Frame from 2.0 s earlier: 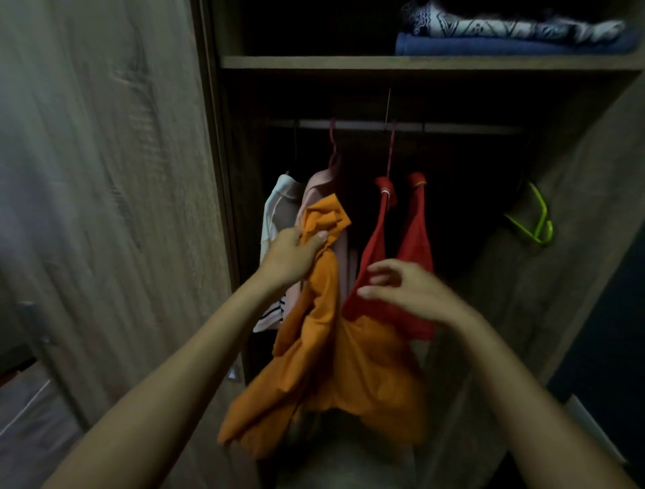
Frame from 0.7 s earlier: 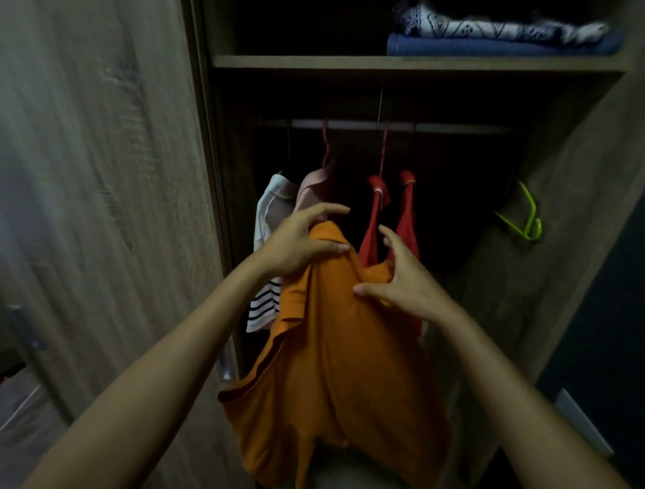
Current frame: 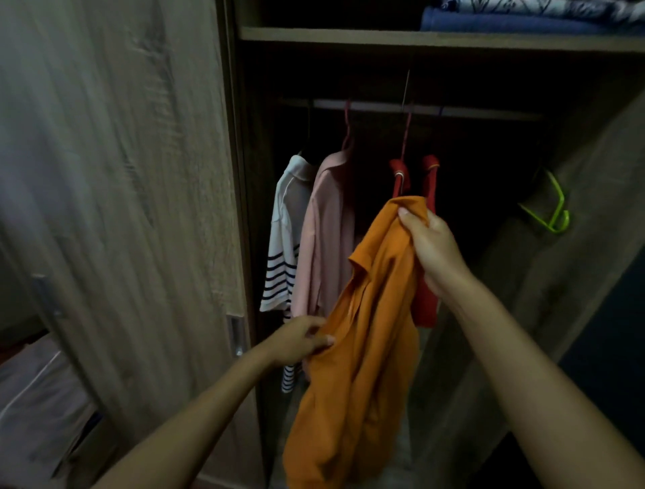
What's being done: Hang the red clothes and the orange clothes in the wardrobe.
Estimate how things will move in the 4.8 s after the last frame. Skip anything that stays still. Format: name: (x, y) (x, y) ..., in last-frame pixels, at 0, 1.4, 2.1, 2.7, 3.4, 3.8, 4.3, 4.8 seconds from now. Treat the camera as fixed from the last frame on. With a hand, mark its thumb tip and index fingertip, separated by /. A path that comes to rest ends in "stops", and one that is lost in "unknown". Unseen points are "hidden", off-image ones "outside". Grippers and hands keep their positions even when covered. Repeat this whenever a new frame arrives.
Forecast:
orange shirt: (358, 353) (380, 305) (402, 263) (381, 301) (346, 373) (330, 384) (328, 401) (325, 400)
lime green plastic hanger: (552, 204) (552, 204) (515, 188) (536, 177) (500, 303) (449, 286) (432, 276) (391, 289)
left hand: (335, 337)/(339, 336) (397, 204)/(387, 217) (404, 187)/(398, 200) (396, 224)/(387, 233) (360, 264)/(348, 277) (354, 285)/(342, 298) (353, 290)/(341, 304) (348, 285)/(347, 295)
right hand: (401, 209)/(392, 209) (498, 181)/(518, 169) (513, 171)/(517, 175) (531, 150)/(524, 156) (492, 263)/(472, 272) (456, 229)/(445, 275) (461, 209)/(430, 232) (402, 262)/(379, 273)

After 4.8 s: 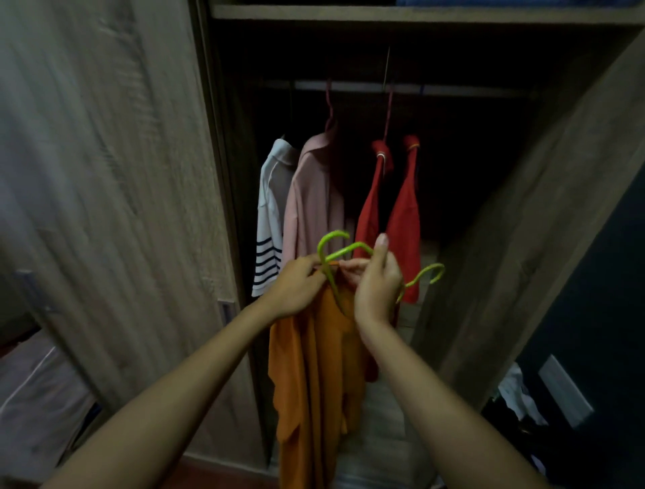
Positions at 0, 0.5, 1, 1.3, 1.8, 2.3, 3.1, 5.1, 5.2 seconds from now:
orange shirt: (314, 373) (342, 352) (356, 361) (363, 360) (365, 368) (387, 369) (467, 264) (383, 267) (383, 267)
lime green plastic hanger: (371, 264) (406, 269) (398, 262) (414, 267) (427, 277) (438, 255) (467, 145) (437, 150) (437, 150)
left hand: (333, 264)/(333, 274) (334, 250)/(323, 265) (339, 301)/(330, 302) (345, 293)/(343, 296) (373, 296)/(364, 303) (395, 302)/(389, 311) (438, 176)/(432, 137) (369, 262)/(366, 219) (342, 270)/(337, 229)
right hand: (384, 239)/(363, 251) (348, 260)/(356, 279) (351, 264)/(343, 260) (358, 272)/(352, 263) (374, 278)/(369, 268) (400, 275)/(407, 271) (470, 168)/(464, 162) (412, 268)/(439, 249) (387, 278)/(417, 262)

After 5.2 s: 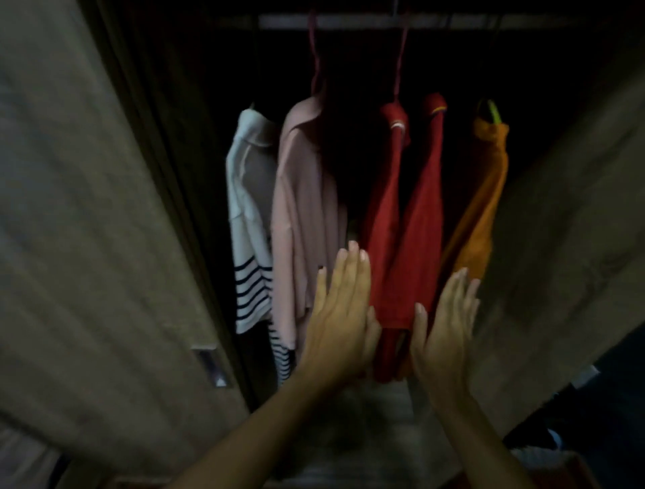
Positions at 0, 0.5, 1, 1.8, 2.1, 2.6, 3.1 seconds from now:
left hand: (367, 304)/(358, 248) (158, 303)/(132, 266) (182, 306)/(155, 267) (365, 312)/(367, 273) (452, 315)/(464, 277) (540, 317)/(556, 278) (572, 319)/(593, 281)
right hand: (425, 303)/(464, 276) (183, 378)/(210, 346) (188, 368)/(219, 340) (344, 376)/(382, 346) (409, 376)/(451, 353) (471, 378)/(518, 356) (494, 376)/(543, 357)

